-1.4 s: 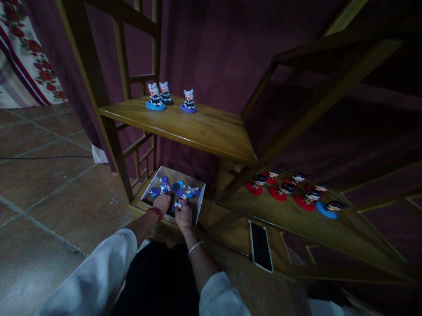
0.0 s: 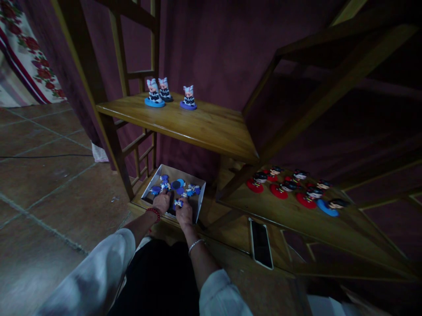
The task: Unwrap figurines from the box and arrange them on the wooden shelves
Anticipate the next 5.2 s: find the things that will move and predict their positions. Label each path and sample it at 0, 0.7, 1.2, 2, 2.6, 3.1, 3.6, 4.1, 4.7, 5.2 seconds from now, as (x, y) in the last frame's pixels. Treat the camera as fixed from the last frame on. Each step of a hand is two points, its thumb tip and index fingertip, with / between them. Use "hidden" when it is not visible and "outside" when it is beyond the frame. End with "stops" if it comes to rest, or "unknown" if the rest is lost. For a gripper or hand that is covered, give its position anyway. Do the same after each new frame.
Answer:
white and purple figurine: (179, 203) (179, 201) (179, 199) (178, 203) (177, 209) (176, 214) (177, 216) (178, 220) (177, 223) (178, 219)
left hand: (169, 199)/(172, 196) (174, 200)/(180, 197) (175, 198)/(178, 197) (176, 202)/(178, 201) (176, 209)/(178, 204) (174, 215)/(176, 207) (177, 221)/(178, 210) (178, 225)/(179, 213) (178, 219)/(178, 217) (179, 220)/(177, 212)
right hand: (179, 205)/(178, 200) (179, 203)/(180, 197) (180, 203)/(180, 195) (181, 204)/(181, 195) (180, 210)/(179, 199) (178, 214)/(177, 203) (181, 216)/(179, 204) (182, 217)/(181, 207) (181, 219)/(179, 209) (181, 217)/(181, 206)

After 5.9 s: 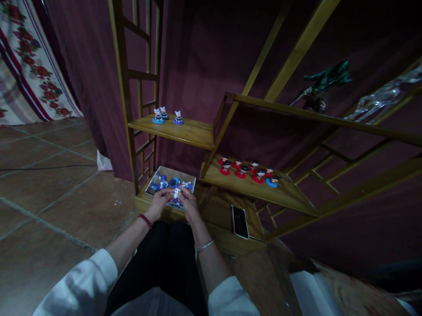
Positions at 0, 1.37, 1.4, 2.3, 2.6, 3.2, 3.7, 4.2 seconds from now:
left hand: (176, 194)/(173, 193) (173, 202)/(173, 201) (173, 202)/(173, 201) (163, 200)/(165, 197) (164, 198)/(167, 197) (164, 198)/(167, 197) (166, 197)/(168, 195) (167, 195)/(168, 191)
right hand: (177, 193)/(178, 187) (176, 199)/(177, 196) stops

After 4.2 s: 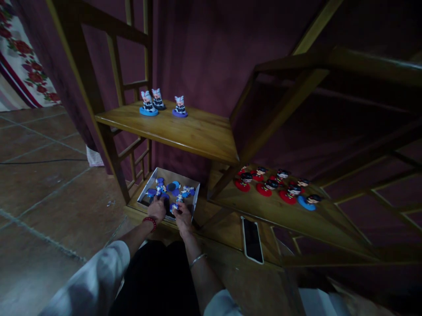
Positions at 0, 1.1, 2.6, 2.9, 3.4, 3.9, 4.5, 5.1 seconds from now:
white and purple figurine: (174, 208) (176, 207) hidden (177, 206) (179, 204) (180, 203) stops
round purple figurine base: hidden hidden hidden (166, 200) (167, 198) (172, 203) (175, 208) (175, 210)
left hand: (164, 205)/(165, 199) (166, 199)/(164, 198) (167, 203)/(165, 197) (166, 203)/(165, 197) (167, 204)/(167, 196) (172, 210)/(176, 201) (177, 215)/(179, 205) (179, 218)/(179, 205)

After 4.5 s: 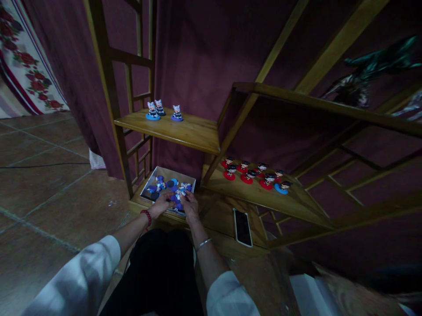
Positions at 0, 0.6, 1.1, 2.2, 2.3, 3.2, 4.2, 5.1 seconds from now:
white and purple figurine: (181, 194) (181, 193) (181, 193) (180, 188) (180, 187) (178, 187) (173, 186) (174, 185)
left hand: (176, 204)/(178, 196) (178, 204)/(178, 195) (178, 205)/(178, 194) (176, 198)/(175, 192) (176, 198)/(176, 192) (174, 197)/(176, 191) (167, 193)/(169, 190) (169, 194)/(170, 191)
right hand: (181, 196)/(183, 192) (181, 195)/(183, 191) (180, 195)/(183, 190) (178, 192)/(180, 184) (178, 191)/(179, 184) (177, 191)/(176, 183) (173, 191)/(171, 182) (175, 190)/(171, 182)

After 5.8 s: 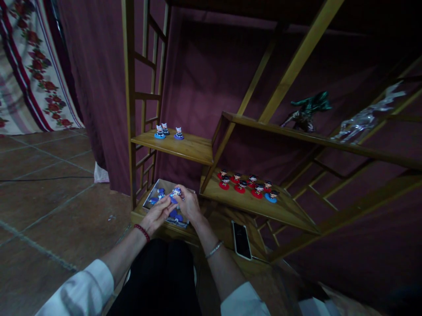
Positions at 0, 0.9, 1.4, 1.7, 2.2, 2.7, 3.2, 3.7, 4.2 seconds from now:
white and purple figurine: (176, 192) (176, 189) (174, 188) (172, 187) (173, 182) (176, 181) (177, 181) (179, 180) (178, 166)
round purple figurine base: (174, 200) (173, 196) (172, 197) (170, 195) (172, 191) (174, 189) (176, 189) (177, 190) (175, 177)
left hand: (172, 200)/(172, 194) (168, 196)/(172, 188) (168, 194)/(171, 192) (167, 191)/(170, 189) (168, 186)/(172, 183) (171, 186)/(175, 183) (172, 190)/(178, 183) (174, 192)/(179, 184) (172, 177)/(178, 170)
right hand: (176, 196)/(173, 188) (176, 194)/(173, 184) (174, 193)/(171, 182) (173, 190)/(170, 178) (174, 186)/(170, 174) (176, 185)/(173, 172) (176, 185)/(174, 174) (177, 187)/(175, 175) (176, 173)/(174, 159)

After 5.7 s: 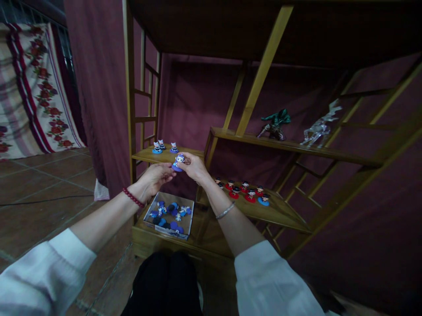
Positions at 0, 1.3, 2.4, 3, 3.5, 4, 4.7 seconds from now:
white and purple figurine: (179, 160) (178, 151) (174, 147) stops
round purple figurine base: (177, 169) (177, 158) (173, 154) stops
left hand: (174, 172)/(174, 165) (178, 160)/(176, 157) (172, 155)/(172, 152) stops
right hand: (177, 164)/(176, 155) (176, 155)/(176, 149) (173, 152)/(173, 147) stops

